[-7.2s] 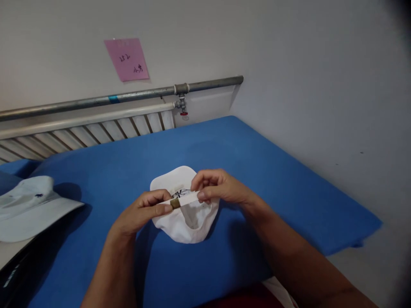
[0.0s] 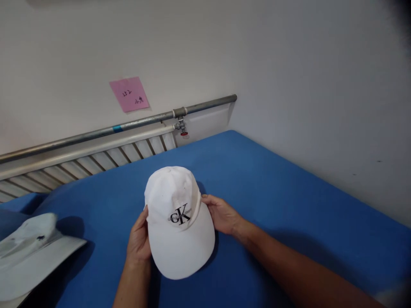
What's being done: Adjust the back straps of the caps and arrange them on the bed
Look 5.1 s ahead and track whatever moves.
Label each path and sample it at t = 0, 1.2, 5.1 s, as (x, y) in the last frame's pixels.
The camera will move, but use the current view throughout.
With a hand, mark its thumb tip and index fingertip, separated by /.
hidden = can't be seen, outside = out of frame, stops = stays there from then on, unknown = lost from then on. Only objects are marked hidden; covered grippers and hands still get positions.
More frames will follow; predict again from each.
white cap with black CK logo: (178, 219) (188, 226) (235, 136)
left hand: (152, 210)/(156, 202) (164, 213)/(169, 206) unknown
right hand: (201, 200)/(197, 201) (214, 178)/(198, 179) (250, 159)/(248, 158)

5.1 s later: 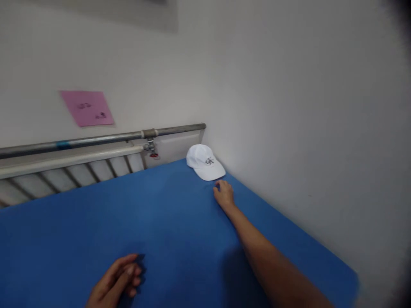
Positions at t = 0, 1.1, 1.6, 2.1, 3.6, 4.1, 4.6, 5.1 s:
white cap with small dark pony logo: hidden hidden (88, 255) (164, 283) outside outside outside outside
right hand: (218, 187)/(216, 184) (153, 265)/(153, 268) (167, 242)/(161, 227) (168, 257)/(163, 253) outside outside outside/(135, 300) (153, 294)/(150, 286)

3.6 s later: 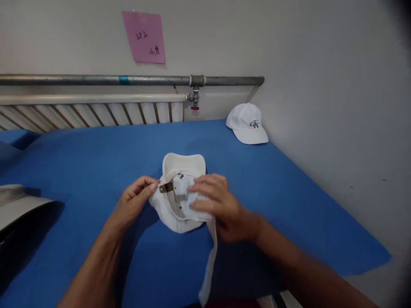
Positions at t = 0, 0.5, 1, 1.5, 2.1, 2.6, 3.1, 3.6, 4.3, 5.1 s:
left hand: (156, 184)/(158, 188) (165, 197)/(168, 196) (175, 203)/(179, 201) (177, 200)/(179, 197) (175, 196)/(174, 195) (176, 196)/(176, 196) (176, 195)/(175, 196) (176, 198)/(176, 197) (177, 197)/(177, 195) (177, 202)/(178, 200)
right hand: (202, 217)/(191, 209) (198, 224)/(200, 222) (191, 204)/(184, 198) (198, 197)/(195, 193) (194, 199)/(193, 195) (195, 203)/(191, 200) (190, 203)/(187, 201) (187, 203)/(186, 205) stops

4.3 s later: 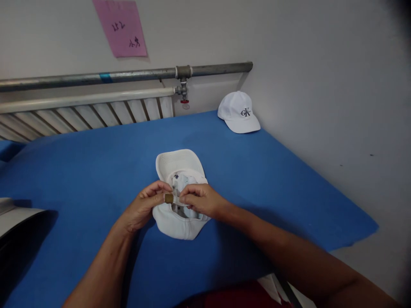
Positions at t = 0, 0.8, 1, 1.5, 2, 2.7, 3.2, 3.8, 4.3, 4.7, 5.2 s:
left hand: (169, 194)/(170, 192) (169, 199)/(171, 196) (169, 198)/(171, 196) (166, 200)/(169, 195) (167, 216)/(168, 195) (172, 207)/(170, 194) (174, 204)/(172, 193) (172, 207)/(172, 192) (172, 203)/(171, 193) (176, 208)/(174, 196) (181, 209)/(178, 197)
right hand: (181, 199)/(180, 202) (180, 200)/(180, 202) (180, 200)/(180, 203) (181, 199)/(181, 202) (181, 201)/(181, 204) (182, 200)/(182, 203) (184, 197)/(183, 200) (180, 201)/(182, 200) (185, 195)/(187, 196) (181, 197)/(184, 195) (181, 192)/(185, 190)

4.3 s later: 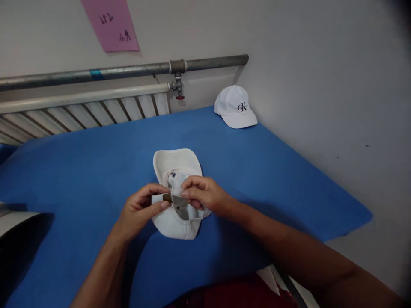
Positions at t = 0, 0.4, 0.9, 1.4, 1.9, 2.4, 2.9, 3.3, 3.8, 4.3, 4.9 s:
left hand: (168, 201)/(168, 191) (172, 206)/(170, 194) (178, 206)/(174, 195) (177, 203)/(174, 196) (180, 206)/(177, 196) (177, 205)/(178, 194) (161, 190)/(159, 184) (164, 194)/(164, 185) (166, 196)/(166, 186) (168, 197)/(166, 187) (168, 195)/(169, 187)
right hand: (181, 192)/(183, 194) (177, 194)/(181, 193) (177, 189)/(181, 188) (178, 190)/(182, 188) (178, 190)/(182, 188) (181, 187)/(183, 185) (178, 192)/(181, 189) (178, 195)/(179, 192) stops

